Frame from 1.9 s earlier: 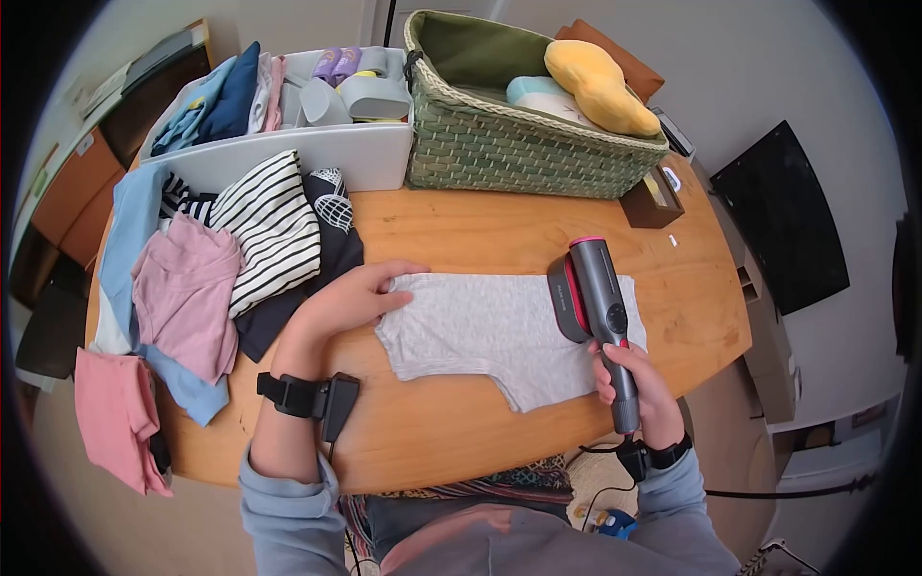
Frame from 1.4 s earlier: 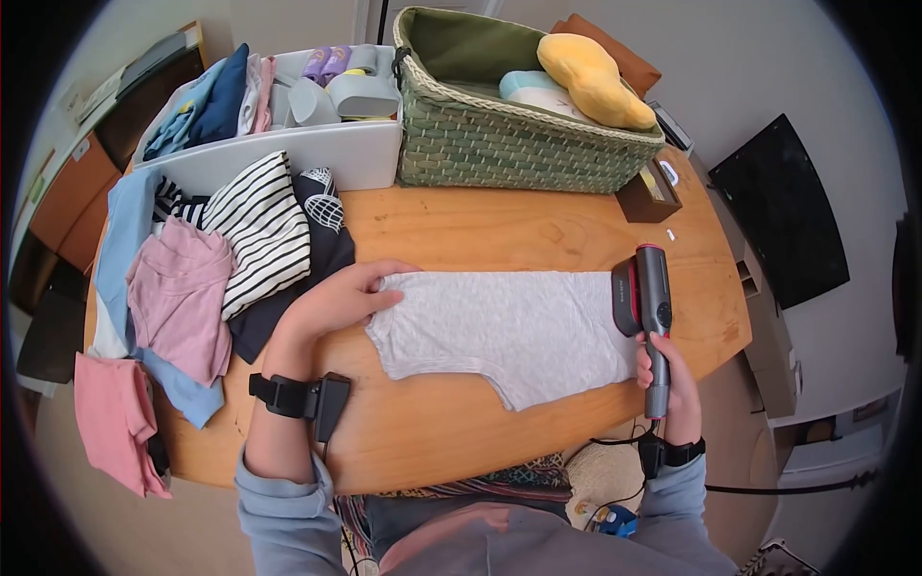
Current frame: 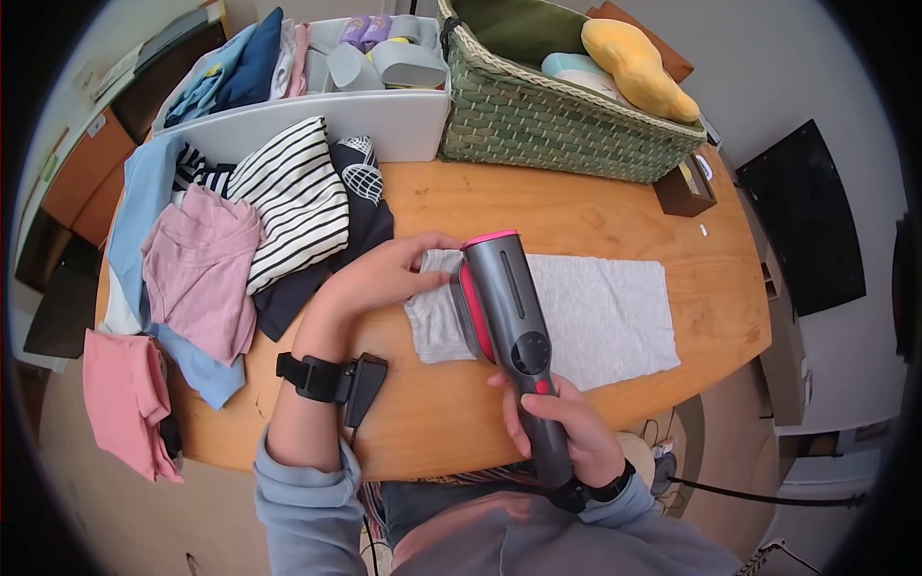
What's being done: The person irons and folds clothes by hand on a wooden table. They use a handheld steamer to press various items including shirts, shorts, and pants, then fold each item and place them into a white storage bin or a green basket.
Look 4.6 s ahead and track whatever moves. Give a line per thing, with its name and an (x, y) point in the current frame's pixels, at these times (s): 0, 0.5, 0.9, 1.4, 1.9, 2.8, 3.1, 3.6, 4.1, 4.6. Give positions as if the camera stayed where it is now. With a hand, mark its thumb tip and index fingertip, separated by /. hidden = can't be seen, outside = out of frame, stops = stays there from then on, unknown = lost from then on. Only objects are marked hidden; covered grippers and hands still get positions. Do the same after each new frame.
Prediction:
grey and pink handheld steamer: (517, 333) (520, 331) (562, 325) (613, 336) (679, 338) (596, 359) (580, 357) (586, 359) (615, 357) (674, 350)
light grey sleeveless shirt: (562, 312) (567, 313) (489, 309) (535, 315) (545, 317) (521, 309) (504, 310) (508, 310) (540, 315) (543, 316)
left hand: (447, 279)/(459, 251) (453, 316)/(463, 253) (447, 312)/(465, 255) stops
right hand: (524, 397)/(496, 377) (527, 396)/(498, 378) (582, 374)/(550, 374) (629, 382)/(600, 380) (688, 372)/(668, 370) (617, 411)/(588, 407) (602, 410)/(569, 407) (608, 412)/(575, 409) (634, 408)/(606, 403) (688, 390)/(664, 388)

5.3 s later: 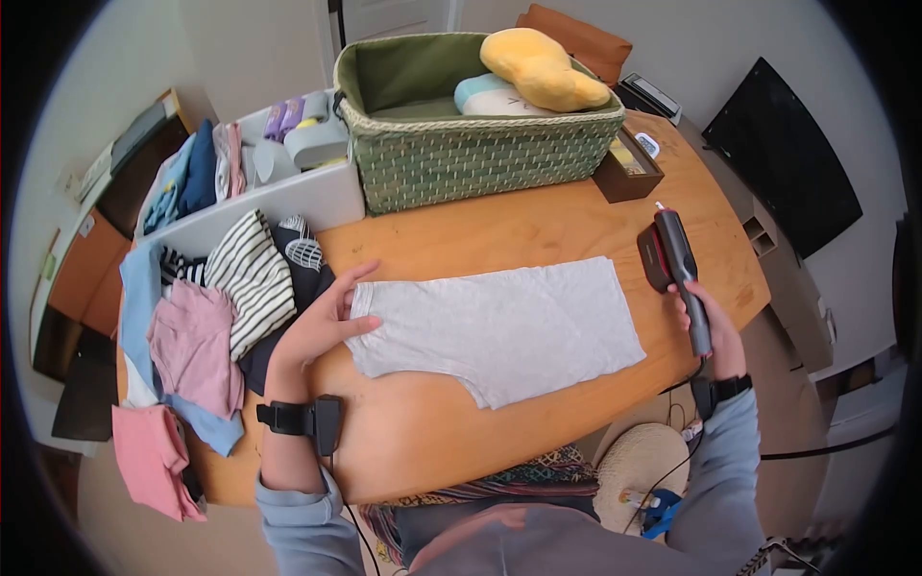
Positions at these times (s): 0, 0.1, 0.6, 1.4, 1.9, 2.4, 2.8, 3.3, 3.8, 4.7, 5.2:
light grey sleeveless shirt: (497, 328) (499, 323) (505, 319) (618, 327) (595, 328) (599, 338) (590, 336) (585, 320) (612, 325) (617, 339) (617, 334)
left hand: (380, 324)/(378, 267) (369, 302)/(362, 252) (358, 288)/(348, 253) (536, 285)/(515, 235) (469, 331)/(442, 335) (463, 356)/(434, 341) (457, 328)/(436, 307) (428, 286)/(412, 255) (472, 315)/(453, 283) (519, 301)/(506, 298) (551, 357)/(531, 324)
right hand: (691, 282)/(676, 288) (692, 264)/(679, 271) (567, 274)/(545, 269) (549, 248)/(519, 254) (548, 259)/(522, 259) (549, 281)/(519, 283) (545, 272)/(512, 275) (542, 267)/(505, 269) (549, 272)/(520, 263) (556, 263)/(520, 243) (537, 292)/(510, 292)

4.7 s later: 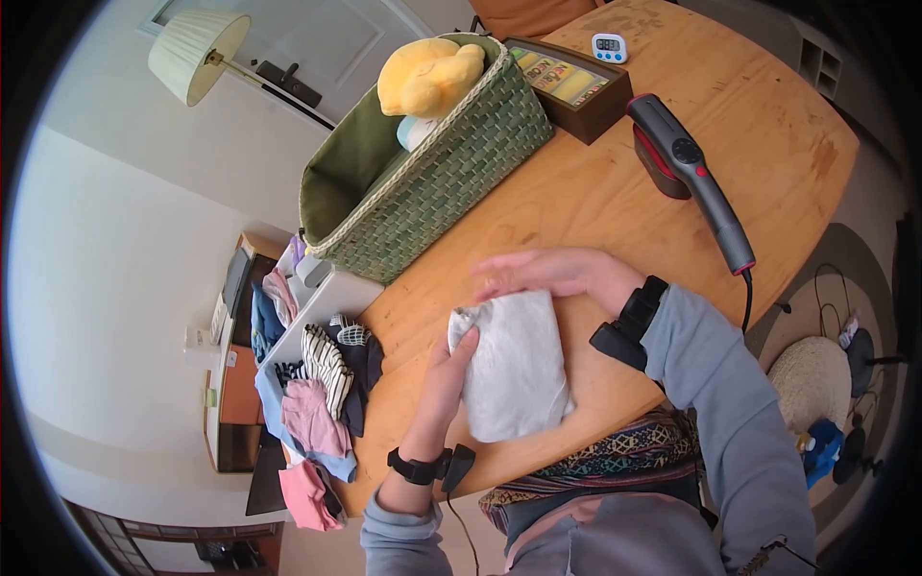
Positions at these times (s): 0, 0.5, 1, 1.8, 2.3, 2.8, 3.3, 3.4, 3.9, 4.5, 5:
light grey sleeveless shirt: (514, 363) (523, 352) (431, 364) (269, 483) (286, 500) (277, 497) stops
pink shirt with ice cream print: (313, 418) (313, 418) (313, 418) (313, 418) (313, 418) (313, 418) (313, 418) (313, 418) (315, 416) (293, 392) (470, 360)
left hand: (471, 329)/(481, 320) (508, 375)/(504, 338) (405, 366)/(422, 349) (284, 478)/(274, 458) (279, 500)/(277, 493) (305, 486)/(289, 473) (289, 463)/(264, 448) (288, 450)/(263, 431) (300, 418)/(285, 409) (217, 373)/(231, 352) (390, 390)/(383, 369)
right hand: (491, 278)/(473, 264) (495, 309)/(487, 311) (495, 313)/(477, 309) (495, 292)/(488, 299) (499, 286)/(492, 295) (493, 292)/(486, 302) (491, 294)/(487, 304) (491, 293)/(487, 304) (494, 292)/(489, 303) (495, 296)/(485, 305) (492, 330)/(478, 324)

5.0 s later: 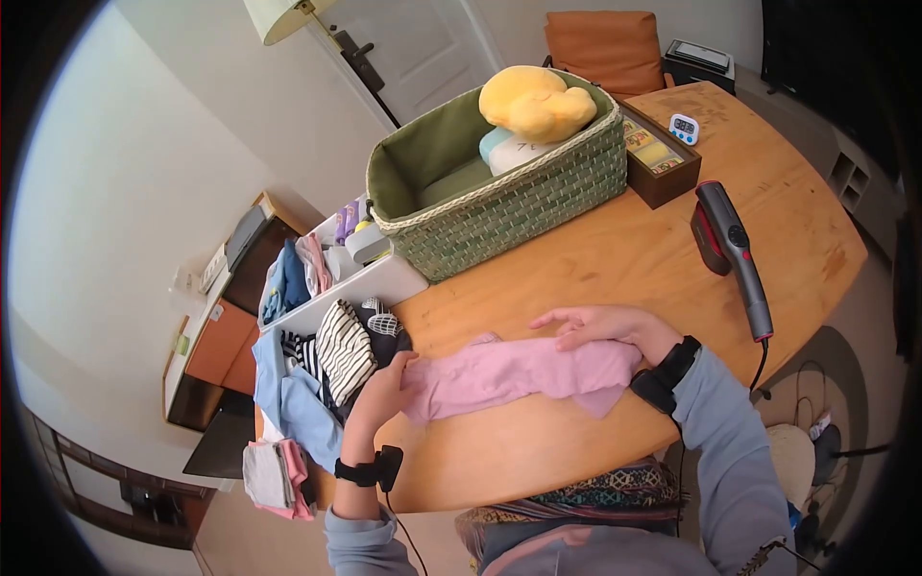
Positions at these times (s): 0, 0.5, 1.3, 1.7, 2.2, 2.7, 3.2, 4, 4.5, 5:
pink shirt with ice cream print: (511, 374) (489, 388) (548, 378) (558, 386) (561, 392) (536, 392) (540, 381) (539, 358) stops
left hand: (419, 387)/(415, 365) (374, 362)/(377, 351) (420, 419)/(426, 410) (495, 418)/(492, 403) (485, 383)/(483, 376) (454, 343)/(443, 329) (429, 353)/(428, 332) (420, 336)/(419, 322) stops
right hand: (558, 348)/(536, 341) (559, 380)/(562, 372) (598, 386)/(593, 377) (504, 348)/(493, 334) (514, 346)/(511, 339) (503, 336)/(488, 295) (567, 256)/(578, 244) (626, 285)/(640, 276) (620, 253)/(624, 234) (592, 233)/(586, 227)

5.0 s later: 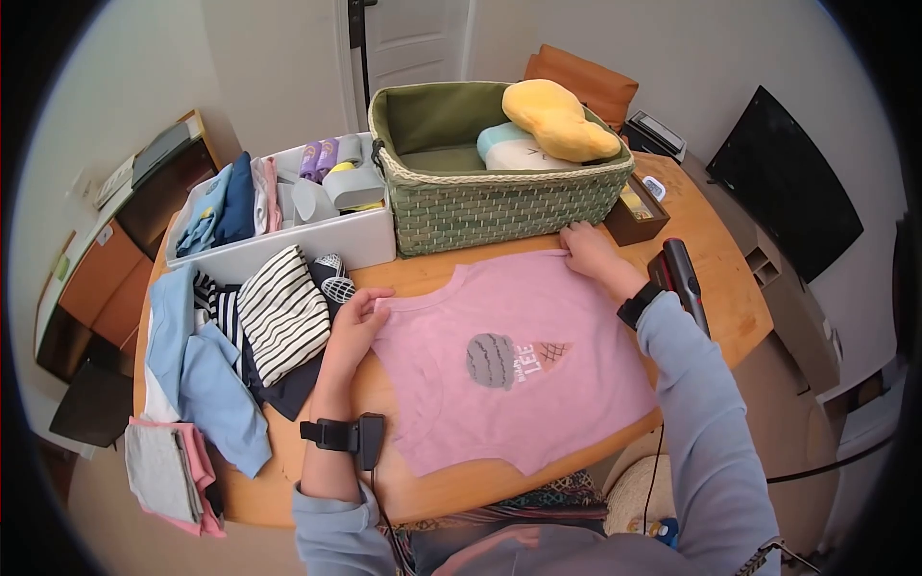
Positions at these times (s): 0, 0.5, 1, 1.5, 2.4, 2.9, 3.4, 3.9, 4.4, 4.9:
pink shirt with ice cream print: (510, 360) (513, 341) (520, 359) (523, 362) (520, 360) (520, 361) (520, 360) (521, 358) (539, 355) (553, 379)
left hand: (387, 312)/(391, 294) (384, 296)/(388, 282) (407, 327)/(414, 323) (411, 349)/(412, 330) (395, 325)/(395, 301) (405, 372)/(427, 346) (408, 350)/(417, 342) (394, 328)/(397, 321) (377, 339)/(374, 332) (399, 444)/(400, 433)
right hand: (572, 251)/(567, 244) (603, 226)/(605, 221) (621, 270)/(620, 269) (620, 289)/(620, 282) (619, 307)/(617, 303) (622, 301)/(616, 297) (623, 300)/(619, 297) (629, 292)/(628, 285) (657, 282)/(659, 276) (661, 366)/(664, 358)

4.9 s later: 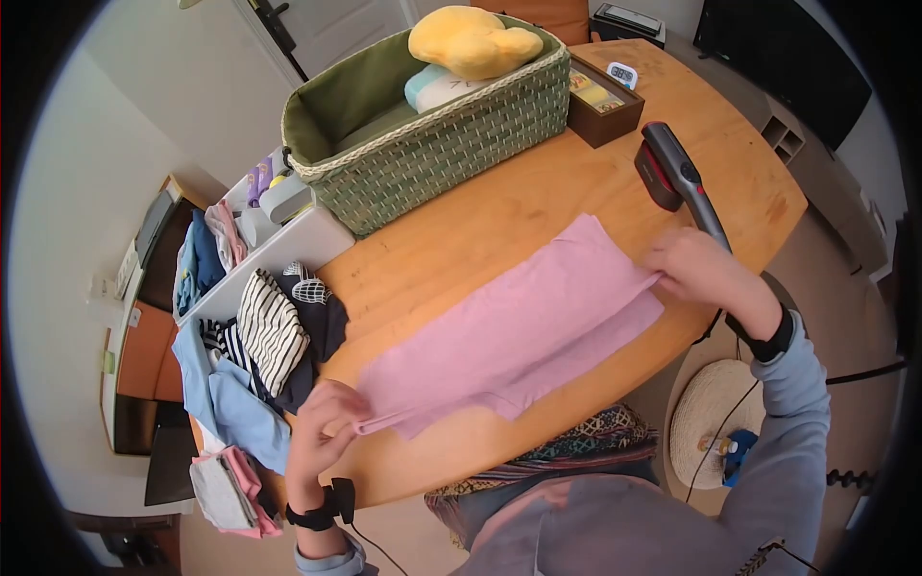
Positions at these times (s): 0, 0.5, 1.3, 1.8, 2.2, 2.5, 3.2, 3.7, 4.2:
grey and pink handheld steamer: (678, 177) (678, 177) (678, 177) (678, 177) (679, 183) (675, 180) (405, 336) stops
pink shirt with ice cream print: (511, 331) (522, 339) (527, 348) (517, 290) (499, 293) (482, 304) stops
left hand: (368, 427)/(365, 417) (367, 438)/(365, 428) (395, 376)/(381, 362) (388, 319)/(377, 316) (378, 321)/(379, 315) (374, 323)/(374, 315) (357, 320)/(358, 309) (362, 323)/(358, 312) (368, 328)/(365, 321)
right hand: (662, 283)/(664, 272) (674, 296)/(675, 287) (585, 232)/(586, 217) (604, 184)/(601, 169) (702, 207)/(717, 192) (681, 210)/(681, 209) (410, 391)/(421, 372) (415, 376)/(414, 377) (410, 372)/(413, 376)

